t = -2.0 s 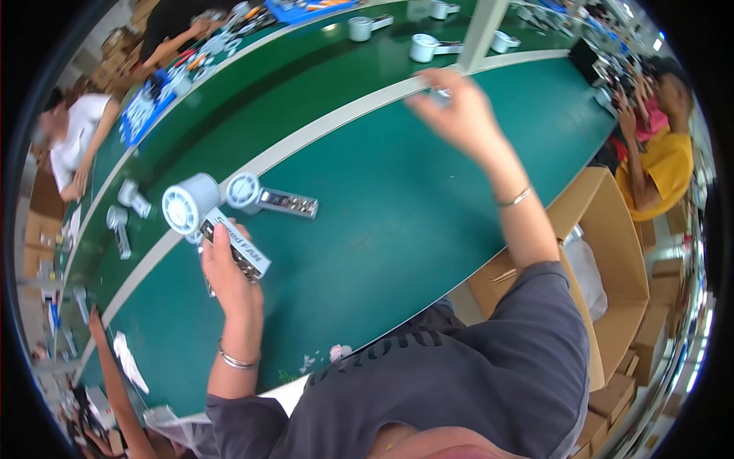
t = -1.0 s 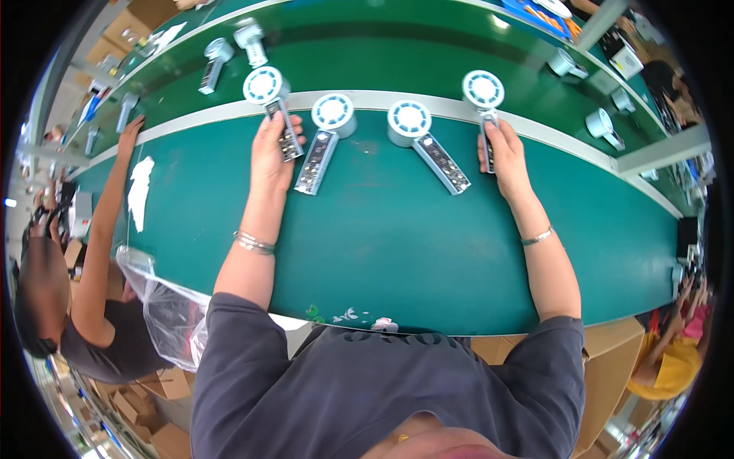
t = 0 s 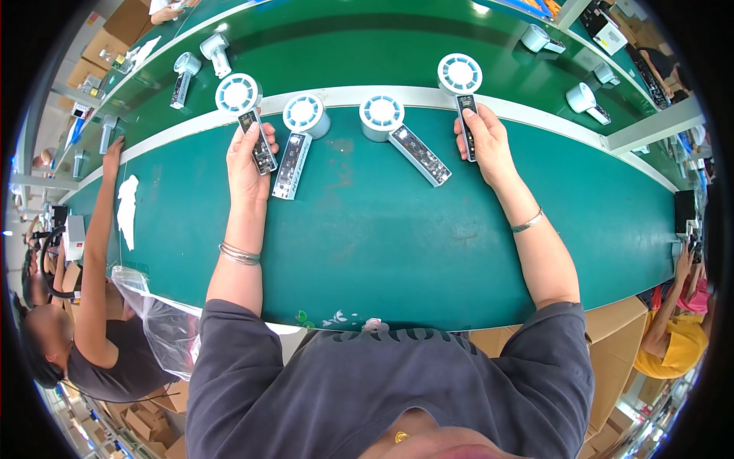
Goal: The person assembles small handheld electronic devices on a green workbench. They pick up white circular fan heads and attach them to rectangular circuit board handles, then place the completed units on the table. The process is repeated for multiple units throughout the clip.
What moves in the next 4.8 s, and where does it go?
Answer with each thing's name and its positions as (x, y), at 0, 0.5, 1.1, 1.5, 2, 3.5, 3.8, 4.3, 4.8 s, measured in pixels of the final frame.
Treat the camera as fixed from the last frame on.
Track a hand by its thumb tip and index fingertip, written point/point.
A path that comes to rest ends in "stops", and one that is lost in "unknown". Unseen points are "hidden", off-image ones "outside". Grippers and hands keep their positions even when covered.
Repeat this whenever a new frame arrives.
light blue handheld fan: (245, 117) (241, 115) (222, 113) (226, 134) (244, 122) stops
light blue handheld fan: (463, 100) (462, 89) (444, 82) (437, 81) (456, 97) (473, 97) stops
left hand: (254, 124)/(260, 111) (249, 127)/(257, 124) (224, 130)/(229, 120) (225, 132)/(239, 129) (249, 129)/(254, 118) (254, 130)/(256, 124) (253, 129)/(257, 124) unknown
right hand: (466, 111)/(456, 106) (456, 113)/(453, 115) (435, 106)/(431, 103) (433, 108)/(430, 108) (463, 109)/(455, 117) (474, 115)/(467, 106) (475, 114)/(467, 104) (475, 114)/(467, 104) (474, 115)/(465, 109)

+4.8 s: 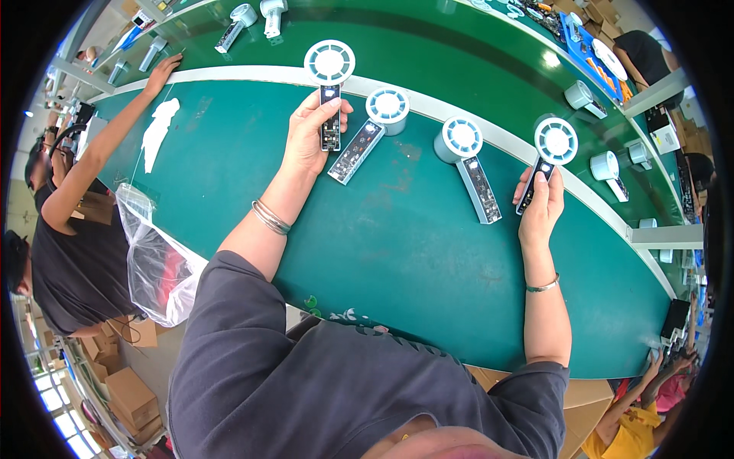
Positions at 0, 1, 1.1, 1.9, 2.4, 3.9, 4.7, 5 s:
light blue handheld fan: (329, 90) (324, 84) (320, 86) (307, 104) stops
light blue handheld fan: (548, 161) (544, 158) (550, 169) (558, 224) stops
light blue handheld fan: hidden hidden hidden (516, 78) (516, 78) (446, 131) (581, 381) (559, 435)
light blue handheld fan: (583, 98) (583, 98) (583, 98) (583, 98) (569, 94) (611, 226) (595, 258) (595, 258)
left hand: (338, 100)/(341, 94) (337, 95)/(337, 97) (339, 99)/(333, 102) (330, 75)/(326, 60) (509, 90)/(497, 79) (446, 161)/(441, 136) (588, 397)/(569, 393) (535, 360)/(538, 352)
right hand: (541, 174)/(534, 166) (524, 169)/(531, 161) (532, 183)/(537, 175) (601, 118)/(604, 107) (581, 103)/(582, 95) (598, 237)/(604, 225) (592, 399)/(619, 374) (568, 433)/(573, 433)

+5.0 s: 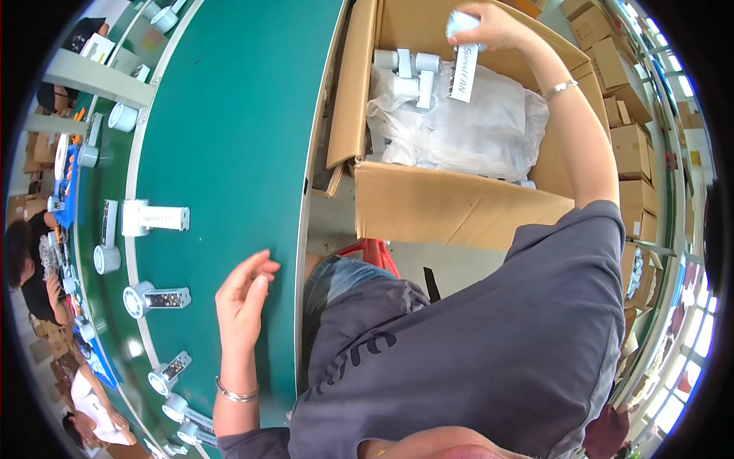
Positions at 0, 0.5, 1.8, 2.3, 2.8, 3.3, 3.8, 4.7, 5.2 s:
light blue handheld fan: (186, 412) (186, 412) (186, 412) (186, 412) (186, 412) (186, 412) (190, 403) (260, 440) outside
light blue handheld fan: (169, 373) (169, 373) (169, 373) (169, 373) (169, 373) (169, 373) (171, 365) (216, 385) hidden
light blue handheld fan: (107, 243) (107, 243) (107, 243) (112, 260) (133, 122) (122, 176) (120, 259) stops
left hand: (265, 277)/(265, 254) (261, 275)/(257, 254) (226, 354)/(217, 339) (211, 437)/(204, 434) (196, 426)/(187, 424) (199, 415)/(188, 418) (203, 402)/(207, 402) (281, 448)/(257, 441) outside
right hand: (453, 41)/(456, 25) (474, 55)/(485, 38) (267, 12)/(251, 5) (122, 241)/(115, 236) (147, 127)/(164, 96) (127, 224)/(122, 196) (185, 351)/(179, 337) (245, 366)/(225, 350) outside

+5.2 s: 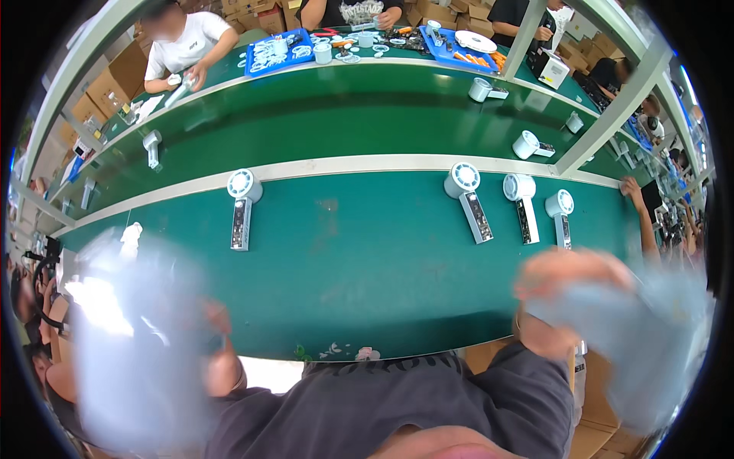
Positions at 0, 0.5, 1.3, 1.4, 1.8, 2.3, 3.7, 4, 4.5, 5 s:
light blue handheld fan: (143, 339) (260, 212) (259, 122) (258, 124) (259, 123) (260, 123) (262, 121) (259, 121) (281, 120) (356, 183)
light blue handheld fan: (625, 327) (508, 165) (449, 96) (443, 97) (434, 101) (428, 109) (423, 110) (423, 111) (423, 109) (414, 68)
left hand: (239, 338)/(209, 310) (268, 260)/(246, 219) (287, 162)/(253, 131) (285, 162)/(251, 130) (290, 161)/(250, 129) (290, 159)/(249, 128) (289, 154)/(254, 127) (288, 157)/(254, 127) (300, 156)/(275, 126) (359, 211)/(350, 192)
right hand: (560, 319)/(558, 250) (490, 221)/(489, 200) (434, 133)/(440, 124) (428, 134)/(434, 124) (421, 136)/(425, 127) (433, 130)/(420, 126) (429, 133)/(422, 115) (429, 133)/(422, 116) (431, 128)/(422, 118) (413, 69)/(414, 80)

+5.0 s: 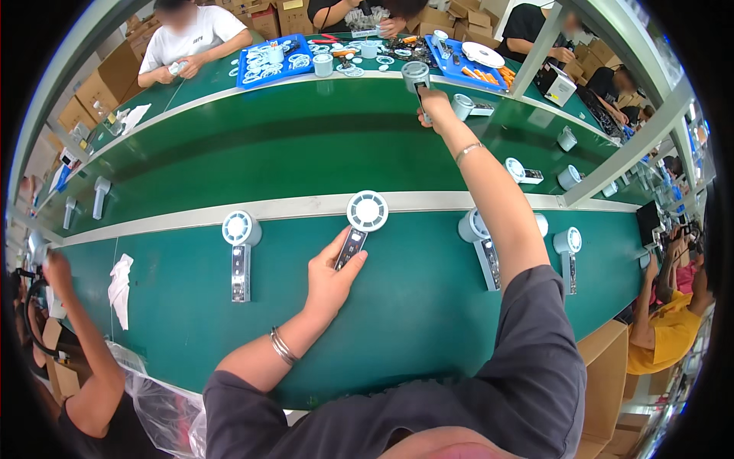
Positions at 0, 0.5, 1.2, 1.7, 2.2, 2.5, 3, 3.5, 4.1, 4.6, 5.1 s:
light blue handheld fan: (361, 226) (366, 237) (364, 237) (354, 228) (420, 268) (454, 273) (445, 269) (580, 327) (606, 313) (568, 245) (422, 172)
light blue handheld fan: (419, 86) (412, 72) (407, 63) (406, 69) (406, 69) (406, 69) (406, 69) (406, 69) (406, 69) (406, 69) hidden
left hand: (364, 256)/(353, 233) (368, 271)/(355, 242) (366, 272)/(353, 242) (351, 252)/(347, 231) (398, 281)/(405, 263) (328, 266)/(333, 254) (330, 267)/(333, 258) stops
right hand: (418, 87)/(418, 99) (399, 78)/(404, 79) (404, 80)/(411, 75) (449, 220)/(451, 195) (405, 277)/(397, 273) (442, 296)/(433, 282) (441, 305)/(443, 286) (477, 336)/(478, 298) (520, 331)/(528, 269) (486, 256)/(497, 237) (426, 187)/(413, 194)

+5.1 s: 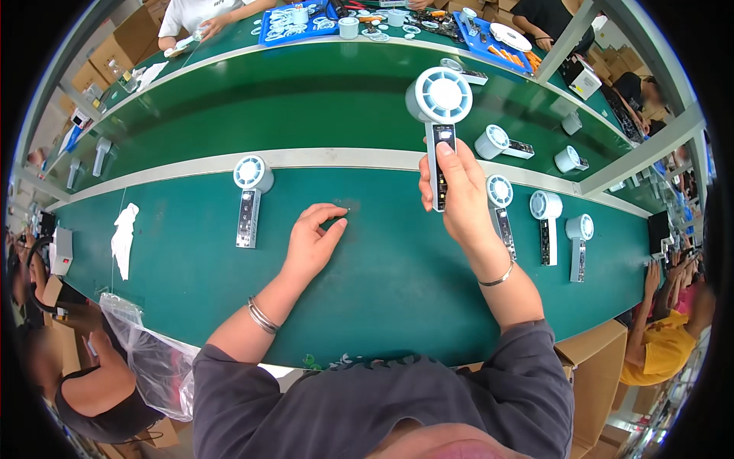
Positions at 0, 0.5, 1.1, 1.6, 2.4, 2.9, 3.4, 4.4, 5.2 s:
light blue handheld fan: (250, 196) (250, 196) (250, 196) (250, 196) (269, 199) (328, 197) (320, 188) (235, 238) (323, 159)
light blue handheld fan: (500, 208) (500, 208) (500, 208) (500, 208) (500, 208) (516, 216) (490, 214) (568, 244) (685, 259)
light blue handheld fan: (439, 126) (413, 119) (366, 78) (360, 82) (360, 82) (360, 82) (360, 82) (360, 82) hidden
light blue handheld fan: (461, 72) (461, 72) (461, 72) (442, 73) (437, 125) (420, 244) stops
left hand: (342, 223)/(344, 213) (342, 224)/(344, 214) (343, 227)/(345, 216) (246, 211)/(240, 191) (279, 203)/(280, 202) (341, 221)/(327, 201) (336, 214)/(318, 190) (245, 274)/(232, 240) (328, 224)/(296, 168)
right hand: (442, 143)/(429, 151) (419, 137)/(410, 148) (360, 88)/(369, 103) (449, 59)/(451, 55) (433, 164)/(444, 165) (493, 225)/(514, 208) (491, 238)/(491, 227) (534, 256)/(533, 254) (587, 250)/(598, 229)

